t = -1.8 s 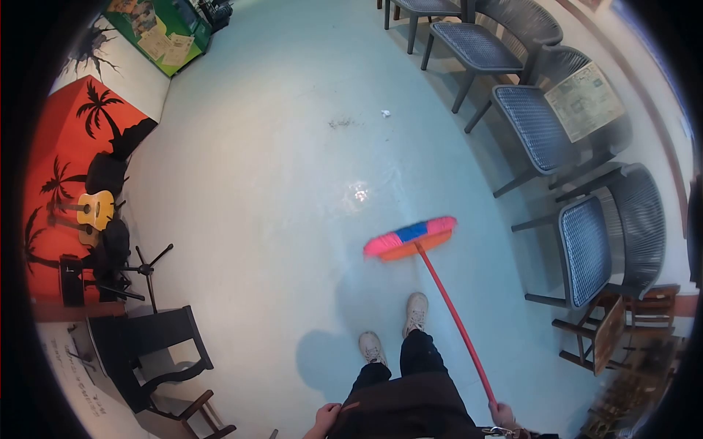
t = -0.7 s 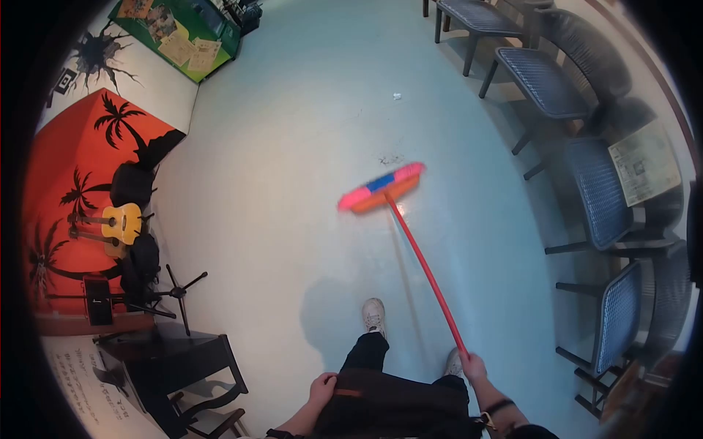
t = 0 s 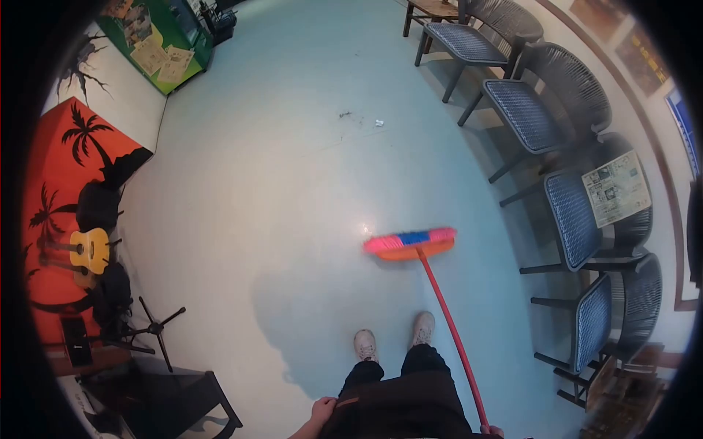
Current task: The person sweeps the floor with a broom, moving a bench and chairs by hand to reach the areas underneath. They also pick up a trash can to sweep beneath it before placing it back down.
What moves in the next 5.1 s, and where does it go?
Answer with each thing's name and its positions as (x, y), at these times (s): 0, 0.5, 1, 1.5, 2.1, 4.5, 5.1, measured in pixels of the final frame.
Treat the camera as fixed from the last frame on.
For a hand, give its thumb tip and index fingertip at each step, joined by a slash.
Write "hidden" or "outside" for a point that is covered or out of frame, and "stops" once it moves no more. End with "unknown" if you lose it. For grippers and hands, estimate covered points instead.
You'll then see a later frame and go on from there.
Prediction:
red-handled broom with pink and blue bristles: (443, 304) (414, 164) (428, 261) (340, 107) (340, 249) hidden (541, 383)
left hand: (336, 400)/(337, 400) (354, 399)/(355, 401) (349, 342)/(347, 341) (269, 264)/(270, 266) (253, 262)/(255, 266) unknown
right hand: (482, 431)/(481, 430) (454, 227)/(461, 240) (495, 355)/(500, 362) (360, 154)/(368, 169) (395, 360)/(401, 362) unknown

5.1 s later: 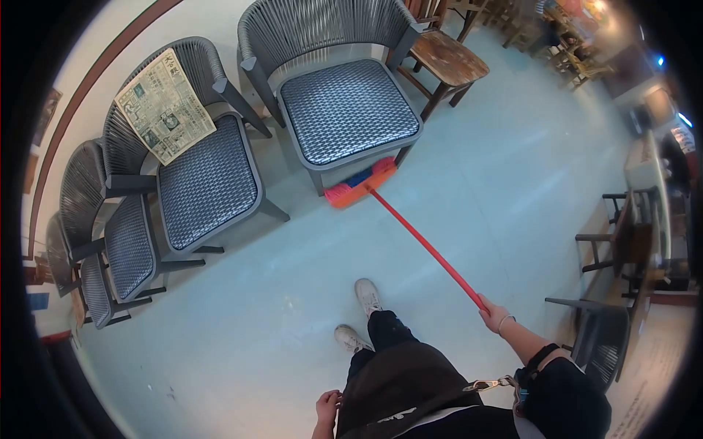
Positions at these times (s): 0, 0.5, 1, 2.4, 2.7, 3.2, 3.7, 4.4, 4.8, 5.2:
red-handled broom with pink and blue bristles: (417, 236) (473, 283) hidden (540, 151) (521, 125) (503, 168) (459, 271) (521, 226) (360, 358) (361, 374)
right hand: (481, 312)/(481, 292) (502, 385)/(506, 373) unknown

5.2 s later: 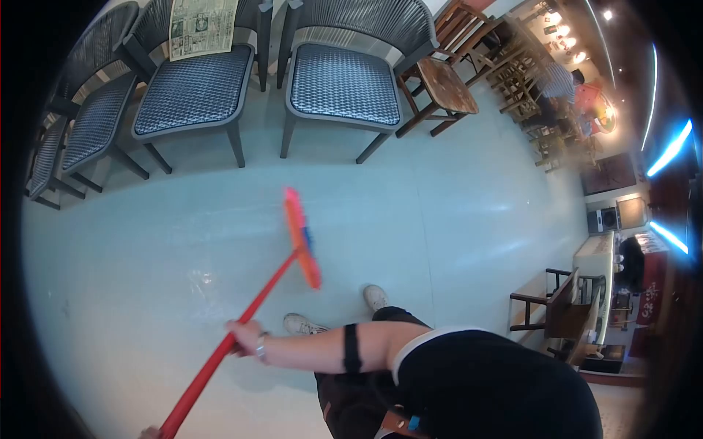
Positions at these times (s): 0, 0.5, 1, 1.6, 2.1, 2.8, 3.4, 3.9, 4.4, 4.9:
red-handled broom with pink and blue bristles: (259, 301) (336, 274) (248, 293) (314, 128) (335, 139) (345, 148) (270, 284) (293, 282) (65, 344) (76, 338)
left hand: (145, 435)/outside (276, 320)/(287, 325) (154, 434)/(143, 430) (320, 185)/(315, 188) (374, 213)/(370, 221) (391, 222)/(387, 231) outside/(279, 423) (236, 333)/(239, 334) unknown
right hand: (244, 312)/(246, 323) (321, 273)/(324, 280) (229, 320)/(231, 327) (304, 148)/(311, 142) (332, 160)/(334, 161) (349, 176)/(352, 176) (277, 313)/(278, 315) (310, 259)/(314, 260) (83, 339)/(86, 347) (111, 326)/(113, 331)

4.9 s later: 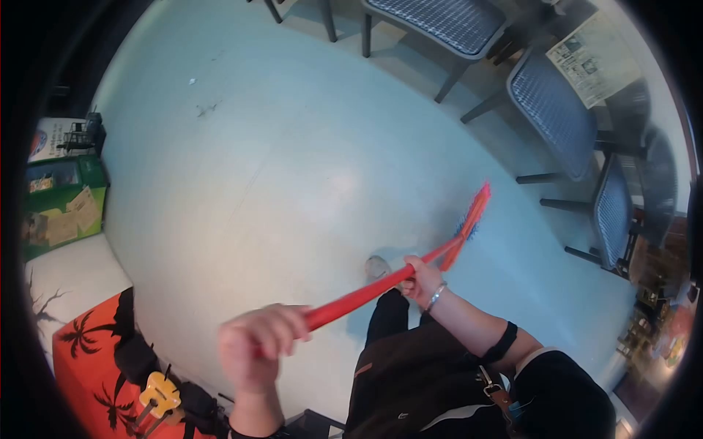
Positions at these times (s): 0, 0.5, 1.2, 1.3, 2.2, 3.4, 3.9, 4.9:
red-handled broom with pink and blue bristles: (404, 273) (410, 211) (519, 133) (527, 139) (521, 172) (381, 184) (465, 238) (262, 90)
left hand: (234, 332)/(274, 358) (157, 366)/(165, 342) (514, 158)/(505, 159) (525, 173)/(516, 175) (522, 267)/(510, 266) (201, 291)/(221, 281) (422, 262)/(421, 278) (122, 170)/(127, 168)
right hand: (405, 256)/(408, 266) (354, 227)/(352, 239) (507, 135)/(513, 133) (515, 143)/(521, 143) (499, 204)/(499, 207) (333, 186)/(328, 193) (457, 229)/(460, 236) (256, 124)/(257, 131)

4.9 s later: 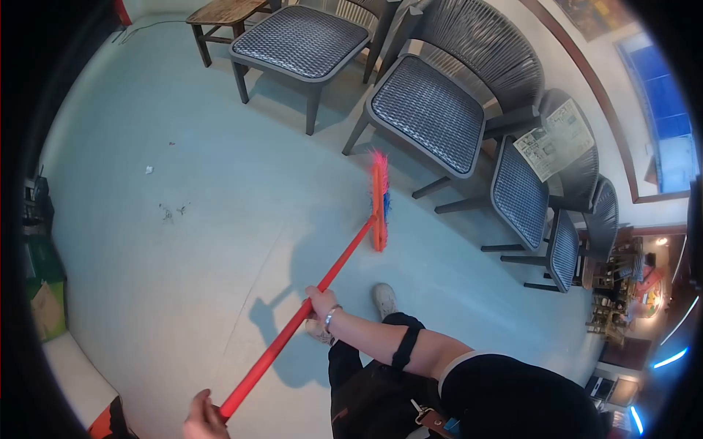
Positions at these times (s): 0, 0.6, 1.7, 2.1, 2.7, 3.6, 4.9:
red-handled broom with pink and blue bristles: (333, 271) (391, 152) (396, 189) (380, 248) (343, 262) (409, 269) (368, 241)
left hand: (208, 403)/(205, 393) (385, 176)/(378, 181) (410, 296)/(407, 300) (367, 431)/(355, 417) (267, 410)/(266, 386) (316, 364)/(331, 367) outside/(279, 431)
right hand: (306, 288)/(306, 294) (381, 163)/(385, 163) (382, 222)/(382, 223) (356, 301)/(360, 298) (319, 269)/(320, 271) (377, 282)/(377, 285) (322, 280)/(334, 280)

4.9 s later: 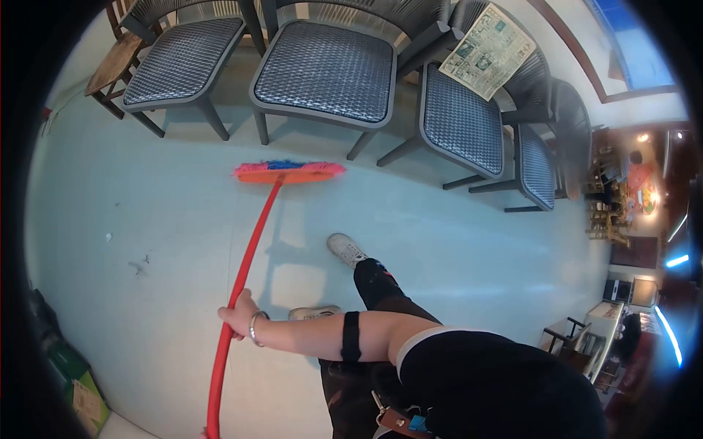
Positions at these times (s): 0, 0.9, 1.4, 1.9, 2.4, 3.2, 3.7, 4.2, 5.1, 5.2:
red-handled broom with pink and blue bristles: (249, 252) (328, 143) (279, 201) (170, 348) (158, 396) (147, 271) (61, 244) (112, 184) (228, 112) (230, 111)
left hand: outside (255, 226)/(269, 219) (234, 345)/(247, 331) outside unknown
right hand: (230, 299)/(247, 293) (303, 163)/(304, 172) (268, 227)/(270, 237) (179, 364)/(183, 364) (174, 365)/(178, 368) (194, 256)/(199, 262) (78, 268)/(81, 273) unknown

